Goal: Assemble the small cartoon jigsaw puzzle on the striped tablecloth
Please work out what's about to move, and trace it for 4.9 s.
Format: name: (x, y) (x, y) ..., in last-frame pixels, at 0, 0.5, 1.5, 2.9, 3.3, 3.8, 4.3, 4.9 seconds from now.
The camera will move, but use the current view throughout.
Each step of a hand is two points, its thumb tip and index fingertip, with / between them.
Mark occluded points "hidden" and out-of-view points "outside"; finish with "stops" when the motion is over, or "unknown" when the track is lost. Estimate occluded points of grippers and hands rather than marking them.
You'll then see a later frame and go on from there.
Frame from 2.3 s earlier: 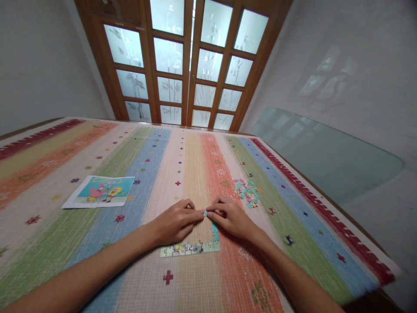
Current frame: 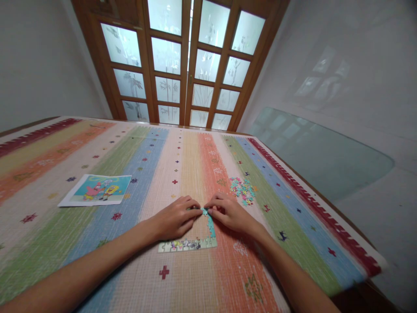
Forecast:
partly assembled jigsaw puzzle border: (188, 229) (188, 229) (189, 229) (188, 226) (187, 220) stops
left hand: (195, 218)/(205, 218) (176, 210)/(186, 204) (164, 247)/(173, 210) (164, 247)/(171, 207) (165, 236)/(170, 202) (165, 236)/(170, 200) (162, 234)/(167, 199) (153, 211)/(142, 223)
right hand: (209, 211)/(204, 214) (207, 213)/(204, 214) (206, 211)/(204, 213) (217, 245)/(209, 206) (216, 235)/(206, 198) (215, 235)/(207, 200) (212, 233)/(207, 202) (220, 217)/(214, 216)

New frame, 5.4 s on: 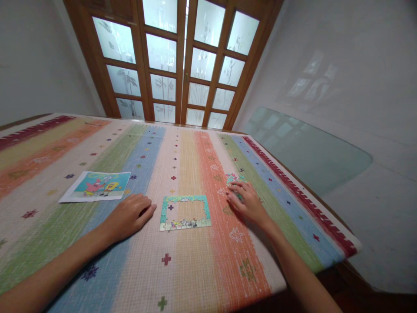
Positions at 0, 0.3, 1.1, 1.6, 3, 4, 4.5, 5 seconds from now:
small teal and pink jigsaw piece: hidden hidden (223, 193) (183, 212) (186, 212) (206, 185) stops
left hand: (155, 207)/(144, 217) (155, 207)/(145, 217) (161, 219)/(154, 230) (179, 257)/(190, 241) stops
right hand: (230, 196)/(226, 192) (240, 194)/(236, 190) (226, 195)/(228, 196) (189, 213)/(182, 213) (188, 217)/(187, 215) (207, 190)/(206, 189) (237, 183)/(235, 183) (244, 194)/(246, 194)

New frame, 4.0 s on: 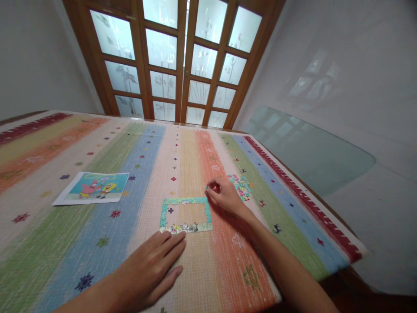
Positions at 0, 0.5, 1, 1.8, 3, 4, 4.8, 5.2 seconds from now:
small teal and white jigsaw piece: hidden hidden hidden (240, 194) (189, 213) (185, 208) stops
right hand: (208, 191)/(208, 190) (239, 184)/(237, 184) (246, 196)/(248, 196) (240, 194)/(238, 194) (195, 215)/(189, 216) (189, 210)/(188, 210) (187, 209)/(186, 211) (186, 209)/(186, 212)

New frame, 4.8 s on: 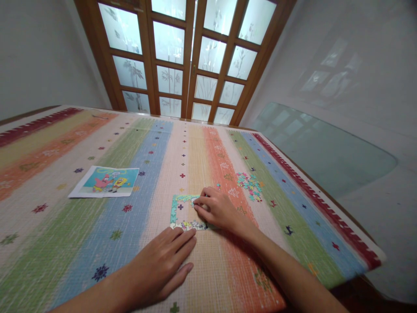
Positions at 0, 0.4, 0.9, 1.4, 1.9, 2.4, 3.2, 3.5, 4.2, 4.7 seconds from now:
small teal and pink jigsaw piece: (219, 185) (219, 185) (219, 185) (219, 185) (218, 186) (215, 190) (194, 209) stops
right hand: (196, 206)/(195, 208) (195, 206)/(195, 209) (194, 206)/(192, 207) (218, 192)/(215, 185) (219, 192)/(218, 188) (214, 191)/(215, 190) (196, 212)/(196, 210) (195, 213)/(194, 213) (195, 212)/(194, 214) (243, 177)/(237, 176)

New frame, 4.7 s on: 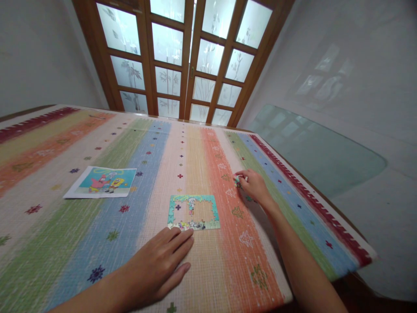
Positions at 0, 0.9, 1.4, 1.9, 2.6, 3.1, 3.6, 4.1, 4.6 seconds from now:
small multicolored jigsaw piece: hidden hidden hidden hidden hidden (242, 185) (236, 181) (194, 214) (192, 219)
right hand: (240, 177)/(234, 176) (255, 188)/(251, 183) (264, 188)/(258, 186) (262, 188)/(255, 185) (251, 190)/(242, 190) (244, 187)/(243, 187) (241, 181)/(237, 177) (198, 215)/(191, 215) (193, 222)/(190, 224)

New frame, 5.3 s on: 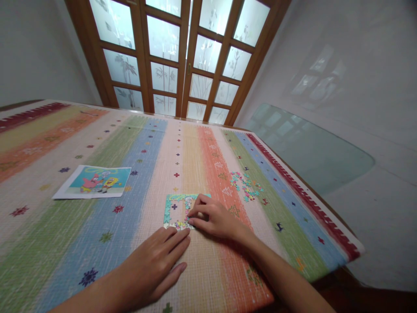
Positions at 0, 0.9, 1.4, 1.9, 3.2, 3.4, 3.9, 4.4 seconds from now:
left hand: (185, 261)/(199, 241) (184, 262)/(198, 240) (184, 261)/(199, 241) (184, 262)/(199, 240) (181, 257)/(197, 239) (179, 253)/(194, 232) (182, 258)/(194, 225) (181, 256)/(193, 223)
right hand: (190, 221)/(188, 221) (188, 218)/(187, 219) (190, 218)/(188, 222) (197, 217)/(189, 222) (195, 218)/(187, 221) (197, 214)/(187, 217) (246, 174)/(237, 175) (255, 181)/(248, 180)

